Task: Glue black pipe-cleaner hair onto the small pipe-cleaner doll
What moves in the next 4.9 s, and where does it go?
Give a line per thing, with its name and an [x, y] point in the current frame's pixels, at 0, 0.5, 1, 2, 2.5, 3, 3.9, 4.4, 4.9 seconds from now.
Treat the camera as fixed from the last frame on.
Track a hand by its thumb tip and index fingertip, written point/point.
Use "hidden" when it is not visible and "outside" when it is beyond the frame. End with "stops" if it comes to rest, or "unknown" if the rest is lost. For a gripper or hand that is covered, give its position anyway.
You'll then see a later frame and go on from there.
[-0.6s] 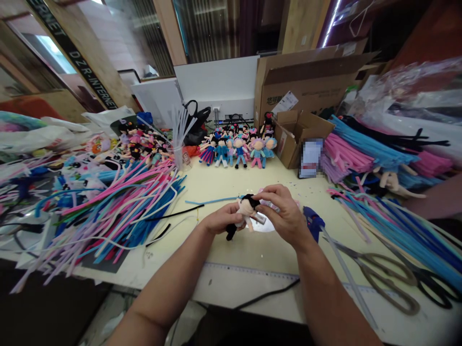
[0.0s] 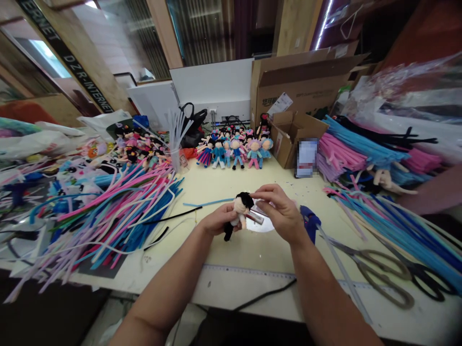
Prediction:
small pipe-cleaner doll with black hair: [238, 211] [239, 214] [237, 213] [225, 189] [231, 196] [233, 198] [241, 202] stops
red lighter: [256, 218] [256, 218] [256, 218] [247, 213] [258, 199] [259, 197] [261, 202] stops
left hand: [236, 214]/[244, 219] [236, 218]/[244, 223] [235, 217]/[242, 220] [228, 193]/[222, 175] [238, 197]/[229, 188] [237, 201]/[235, 190] [245, 206]/[241, 194] stops
right hand: [259, 201]/[251, 196] [255, 206]/[249, 199] [263, 198]/[256, 190] [253, 215]/[250, 214] [255, 205]/[253, 201] [257, 196]/[253, 198] [251, 203]/[258, 201] stops

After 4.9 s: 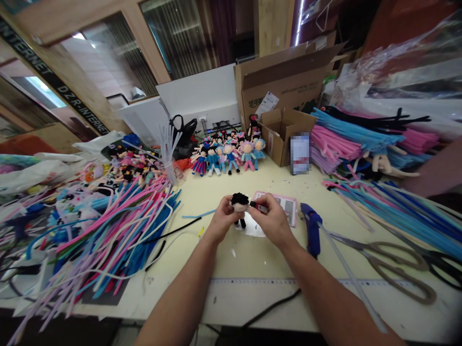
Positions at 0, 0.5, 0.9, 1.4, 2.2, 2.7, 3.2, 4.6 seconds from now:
small pipe-cleaner doll with black hair: [240, 209] [239, 208] [240, 208] [239, 208] [239, 211] [238, 211] [233, 210] [244, 222]
left hand: [245, 214]/[238, 201] [246, 214]/[238, 201] [246, 214]/[238, 201] [244, 215]/[238, 201] [242, 219]/[240, 203] [241, 220]/[239, 204] [234, 215]/[235, 205] [243, 233]/[250, 214]
right hand: [249, 207]/[256, 206] [250, 207]/[255, 205] [250, 208]/[255, 205] [252, 207]/[257, 205] [251, 210]/[255, 208] [251, 209]/[255, 208] [258, 208]/[259, 203] [252, 217]/[250, 204]

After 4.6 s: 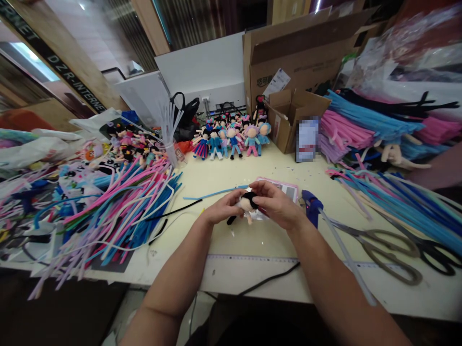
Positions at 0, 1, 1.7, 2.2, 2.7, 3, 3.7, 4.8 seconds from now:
small pipe-cleaner doll with black hair: [245, 205] [245, 203] [244, 202] [245, 200] [247, 199] [244, 196] [246, 196] [238, 194]
left hand: [243, 215]/[250, 198] [244, 213]/[248, 198] [246, 212]/[247, 196] [246, 210]/[247, 195] [248, 209]/[248, 193] [247, 203]/[243, 187] [250, 203]/[246, 188] [238, 192]/[238, 181]
right hand: [253, 199]/[252, 187] [256, 195]/[251, 185] [254, 197]/[251, 184] [255, 195]/[252, 183] [258, 189]/[254, 180] [258, 186]/[256, 179] [258, 185]/[256, 177] [264, 183]/[257, 179]

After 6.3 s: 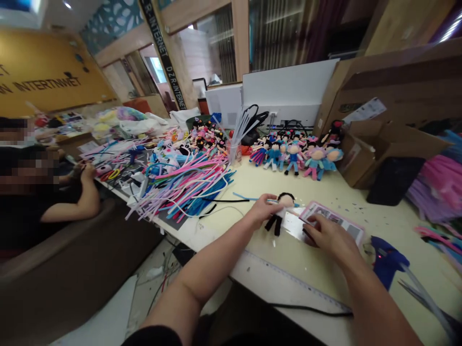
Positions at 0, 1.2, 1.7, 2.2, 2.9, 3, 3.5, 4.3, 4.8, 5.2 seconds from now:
small pipe-cleaner doll with black hair: [280, 210] [291, 227] stops
large metal scissors: [433, 309] [433, 309] outside outside [321, 323] [320, 318] [316, 316] [315, 318] [325, 321] [326, 304]
short black pipe cleaner: [209, 211] [209, 211] [215, 196] [285, 247] [308, 256] [310, 256] [310, 256] [308, 258] [306, 258] [260, 226]
left hand: [286, 208]/[279, 200] [212, 208]/[210, 209] [217, 192]/[215, 192] [290, 251]/[284, 244] [314, 261]/[299, 249] [317, 261]/[300, 250] [314, 260]/[302, 250] [312, 262]/[302, 254] [315, 263]/[303, 254] [261, 229]/[259, 226]
right hand: [306, 225]/[308, 224] outside unknown

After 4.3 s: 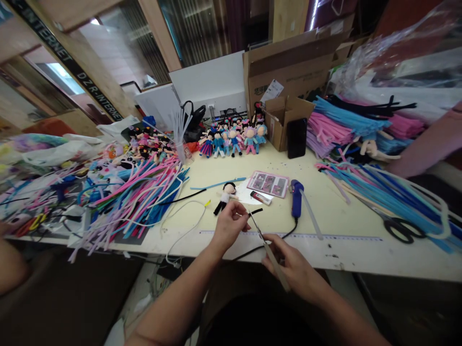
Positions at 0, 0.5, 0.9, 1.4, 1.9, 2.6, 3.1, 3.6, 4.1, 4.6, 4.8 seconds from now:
small pipe-cleaner doll with black hair: [226, 195] [226, 195] [226, 195] [226, 195] [226, 195] [225, 196] [236, 182] [233, 182] stops
large metal scissors: [271, 256] [276, 254] [276, 242] [271, 244] [348, 226] [358, 231] stops
short black pipe cleaner: [250, 214] [249, 215] [216, 208] [170, 213] stops
small black pipe-cleaner snippet: hidden hidden [256, 210] [250, 210] [243, 205] [239, 179] [250, 168] [244, 175] stops
left hand: [249, 215]/[243, 213] [252, 215]/[245, 213] [213, 209]/[212, 208] [254, 213]/[251, 216] [245, 199]/[242, 201] [232, 191]/[225, 187] [244, 185]/[238, 171] [244, 189]/[240, 173] [243, 188]/[240, 173] stops
right hand: [264, 259]/[259, 240] [269, 257]/[264, 242] [276, 247]/[268, 237] [278, 252]/[268, 238] [341, 235]/[339, 236] [244, 182]/[239, 182] [254, 171]/[249, 169] [249, 177]/[243, 173] [247, 178]/[243, 177] [248, 179]/[244, 177] [248, 175]/[244, 174]

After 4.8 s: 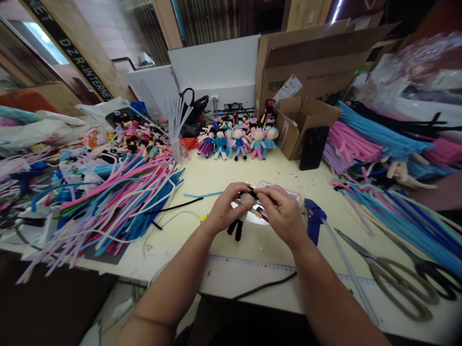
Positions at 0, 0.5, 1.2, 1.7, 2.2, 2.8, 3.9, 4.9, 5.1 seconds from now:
small black pipe-cleaner snippet: [253, 192] [252, 190] [251, 191] [253, 193] [255, 192] [265, 185] [265, 184] [253, 192] [250, 193]
left hand: [251, 205]/[251, 191] [250, 204]/[248, 191] [250, 204]/[249, 190] [249, 205]/[248, 187] [250, 204]/[249, 187] [250, 205]/[247, 187] [250, 205]/[245, 184] stops
right hand: [261, 195]/[255, 193] [259, 197]/[253, 196] [258, 199]/[257, 198] [260, 199]/[256, 197] [262, 197]/[258, 193] [269, 193]/[266, 187] [262, 191]/[262, 189] [255, 197]/[255, 196] [252, 200]/[251, 195]

